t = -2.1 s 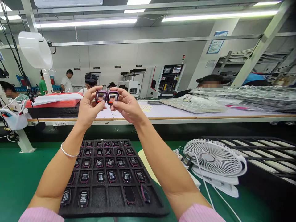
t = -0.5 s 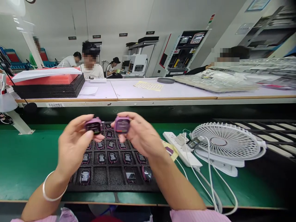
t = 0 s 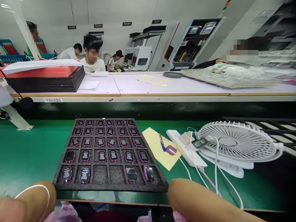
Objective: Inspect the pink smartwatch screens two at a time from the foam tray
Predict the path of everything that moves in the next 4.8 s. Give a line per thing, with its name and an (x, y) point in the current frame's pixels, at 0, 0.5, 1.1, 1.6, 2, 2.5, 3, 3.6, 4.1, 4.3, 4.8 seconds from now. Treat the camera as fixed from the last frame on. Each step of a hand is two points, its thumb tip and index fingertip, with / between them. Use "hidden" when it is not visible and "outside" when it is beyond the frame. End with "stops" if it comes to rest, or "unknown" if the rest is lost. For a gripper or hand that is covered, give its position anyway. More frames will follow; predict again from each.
pink smartwatch: hidden (84, 122) (103, 138) (105, 139) (105, 139) (103, 141) (104, 139) (105, 142) stops
pink smartwatch: (125, 126) (123, 127) (113, 138) (115, 139) (114, 140) (114, 141) (114, 139) (115, 142) stops

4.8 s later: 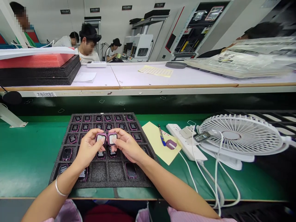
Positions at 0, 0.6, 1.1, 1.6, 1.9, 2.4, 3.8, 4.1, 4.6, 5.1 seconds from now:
right hand: (110, 140)/(109, 133) (110, 142)/(110, 132) (110, 141)/(110, 132) (111, 142)/(111, 130) (111, 139)/(111, 131) (111, 137)/(111, 132) (112, 135)/(111, 133) (111, 137)/(110, 133) (114, 133)/(110, 132) (111, 142)/(108, 129)

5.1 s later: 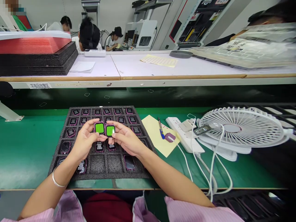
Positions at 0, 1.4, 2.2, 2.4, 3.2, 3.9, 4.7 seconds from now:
pink smartwatch: (99, 128) (101, 152) (98, 165) stops
pink smartwatch: (110, 130) (115, 150) hidden hidden (115, 164) stops
pink smartwatch: (129, 162) hidden (132, 160) (133, 165) (91, 114) (96, 119) (92, 117)
pink smartwatch: hidden hidden (148, 161) (150, 165) (103, 122) (109, 119) (112, 118)
left hand: (102, 133)/(99, 120) (102, 161)/(104, 146) (134, 166)/(125, 158) (139, 170)/(131, 160) (101, 116)/(98, 108) (103, 121)/(100, 110) (99, 118)/(96, 108)
right hand: (110, 136)/(107, 123) (114, 160)/(108, 141) (144, 159)/(149, 157) (144, 164)/(147, 162) (106, 122)/(101, 117) (113, 120)/(106, 112) (115, 119)/(108, 111)

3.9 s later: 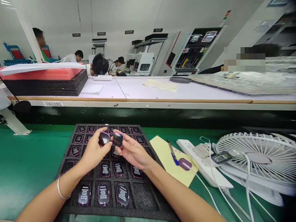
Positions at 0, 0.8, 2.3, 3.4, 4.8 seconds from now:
pink smartwatch: (104, 139) (101, 136) (103, 139) (105, 140) (110, 140)

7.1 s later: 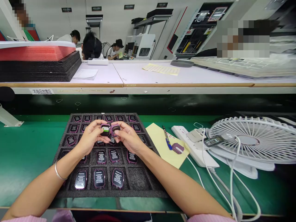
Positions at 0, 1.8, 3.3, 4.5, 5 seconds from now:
pink smartwatch: (105, 130) (96, 121) (101, 126) hidden hidden
pink smartwatch: (116, 130) (140, 185) (117, 126) hidden hidden
left hand: (106, 129)/(106, 124) (105, 128)/(99, 111) (99, 117)/(103, 119) unknown
right hand: (113, 131)/(112, 125) outside/(125, 174) (118, 118)/(114, 119) unknown

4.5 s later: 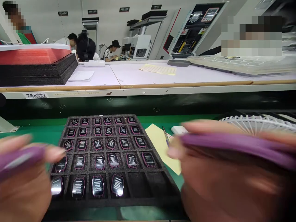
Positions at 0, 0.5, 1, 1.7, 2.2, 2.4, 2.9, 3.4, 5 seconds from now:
pink smartwatch: hidden hidden (96, 129) (103, 133) (103, 133) (104, 135) (104, 136) (106, 140) (110, 214)
pink smartwatch: hidden hidden (117, 126) (112, 132) (113, 131) (112, 131) (112, 131) (113, 131) (111, 135)

